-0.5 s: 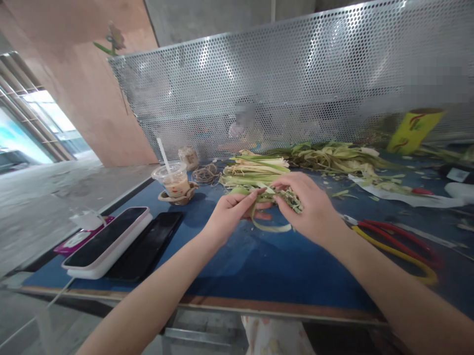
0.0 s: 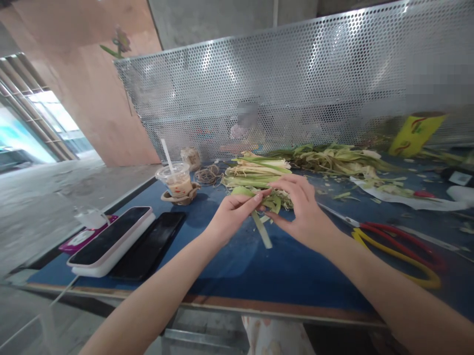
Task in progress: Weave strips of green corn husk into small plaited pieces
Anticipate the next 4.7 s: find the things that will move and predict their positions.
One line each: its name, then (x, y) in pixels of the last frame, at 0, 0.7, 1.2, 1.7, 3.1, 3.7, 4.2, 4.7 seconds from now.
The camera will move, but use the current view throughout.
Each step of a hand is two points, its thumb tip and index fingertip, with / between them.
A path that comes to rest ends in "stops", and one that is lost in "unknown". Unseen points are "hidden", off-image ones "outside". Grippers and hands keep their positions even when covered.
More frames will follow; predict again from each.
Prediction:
green corn husk strip plait: (265, 201) (269, 201) (267, 205) (268, 209) (270, 202) (271, 209) (263, 200) (263, 202)
left hand: (263, 196)/(267, 208) (265, 201)/(266, 203) (264, 197)/(265, 206) (270, 204)/(270, 209) (271, 206)/(264, 197) (271, 210)/(267, 205) (257, 195)/(254, 193) (264, 197)/(262, 194)
right hand: (270, 208)/(267, 191) (285, 192)/(279, 187) (280, 190)/(271, 191) (272, 212)/(269, 206) (273, 194)/(275, 199) (271, 209)/(260, 196) (269, 220)/(265, 200) (273, 211)/(272, 208)

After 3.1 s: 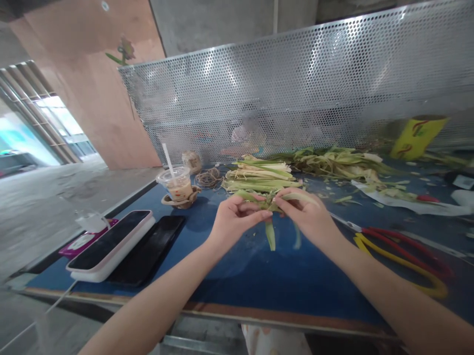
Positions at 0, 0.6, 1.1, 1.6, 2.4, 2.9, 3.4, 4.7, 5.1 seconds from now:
green corn husk strip plait: (270, 206) (271, 213) (264, 204) (263, 207) (270, 216) (274, 226) (276, 223) (259, 211) (260, 210)
left hand: (271, 211)/(264, 201) (271, 215)/(267, 209) (257, 199)/(254, 198) (264, 201)/(263, 199) (273, 219)/(275, 213) (280, 229)/(275, 228) (279, 227)/(284, 225) (266, 204)/(268, 205) (267, 204)/(268, 204)
right hand: (273, 199)/(276, 204) (271, 214)/(260, 201) (270, 225)/(265, 204) (273, 216)/(273, 213) (278, 216)/(276, 217) (284, 217)/(285, 219) (291, 214)/(294, 218) (267, 228)/(259, 231) (265, 231)/(261, 232)

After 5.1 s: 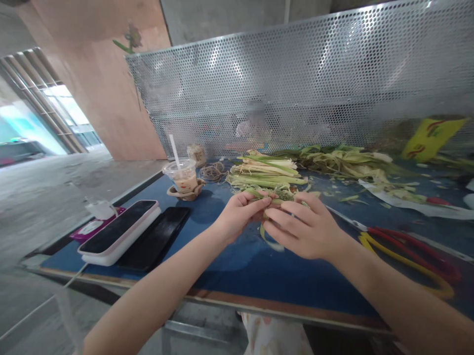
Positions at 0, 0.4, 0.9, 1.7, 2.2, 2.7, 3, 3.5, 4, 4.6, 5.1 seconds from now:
green corn husk strip plait: (267, 204) (274, 202) (275, 201) (274, 203) (276, 205) (276, 209) (278, 214) (273, 208) (271, 209) (273, 207) (276, 205)
left hand: (274, 199)/(274, 199) (275, 199)/(276, 197) (274, 204)/(267, 201) (269, 202)/(265, 199) (270, 205)/(268, 203) (277, 215)/(273, 213) (282, 228)/(283, 227) (284, 220)/(277, 223) (272, 202)/(264, 204) (273, 204)/(269, 202) (272, 211)/(271, 200)
right hand: (271, 225)/(267, 226) (285, 197)/(284, 200) (277, 204)/(279, 212) (286, 213)/(278, 212) (289, 215)/(278, 218) (285, 202)/(286, 203) (279, 208)/(285, 209) (277, 212)/(284, 212) (286, 209)/(283, 208) (283, 214)/(277, 215) (286, 211)/(278, 214)

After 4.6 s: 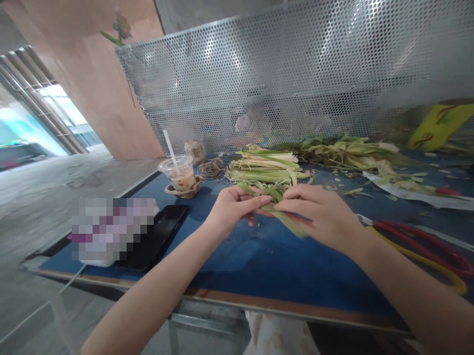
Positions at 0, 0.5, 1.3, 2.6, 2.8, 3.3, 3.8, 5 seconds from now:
green corn husk strip plait: (273, 203) (276, 201) (272, 205) (271, 194) (271, 195) (272, 198) (275, 202) (278, 216)
left hand: (272, 200)/(269, 198) (272, 208)/(270, 196) (278, 203)/(274, 210) (268, 196)/(266, 200) (270, 197)/(268, 200) (272, 201)/(270, 204) (275, 205)/(272, 210) (279, 217)/(273, 223)
right hand: (284, 210)/(277, 212) (287, 207)/(278, 210) (278, 206)/(286, 215) (282, 193)/(283, 182) (280, 195)/(295, 178) (288, 197)/(286, 190) (286, 205)/(281, 207) (283, 213)/(280, 214)

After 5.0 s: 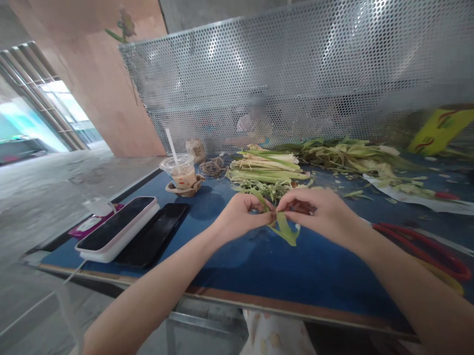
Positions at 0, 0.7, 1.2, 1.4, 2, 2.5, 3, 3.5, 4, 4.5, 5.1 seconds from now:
green corn husk strip plait: (278, 216) (269, 211) (277, 215) (278, 216) (281, 211) (278, 215) (279, 212) (278, 210) stops
left hand: (279, 217)/(273, 222) (279, 229)/(275, 232) unknown
right hand: (284, 213)/(280, 214) (277, 210)/(278, 215) (277, 211)/(280, 201) (280, 213)/(276, 204) (280, 213)/(280, 206) (293, 212)/(269, 214) (291, 207)/(274, 205) (292, 206)/(284, 206) (292, 206)/(287, 209) (283, 212)/(280, 211) (285, 209)/(284, 213)

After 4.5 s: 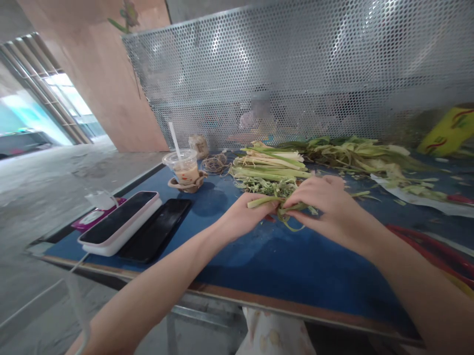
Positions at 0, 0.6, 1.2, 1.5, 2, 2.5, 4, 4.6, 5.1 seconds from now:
green corn husk strip plait: (281, 208) (282, 207) (283, 206) (284, 206) (282, 205) (285, 201) (287, 194) (297, 188) (297, 189)
left hand: (282, 205)/(286, 211) (285, 203)/(293, 207) (287, 214)/(300, 203) (288, 218)/(299, 208) (287, 219)/(290, 220) (288, 205)/(298, 197) (281, 206)/(264, 167) (273, 208)/(259, 163) (264, 211)/(271, 192)
right hand: (289, 211)/(286, 210) (290, 207)/(289, 212) (293, 204)/(291, 204) (293, 205)/(293, 207) (292, 207)/(289, 205) (290, 201)/(290, 193) (284, 201)/(276, 196) (304, 179)/(301, 171) (309, 175)/(310, 168)

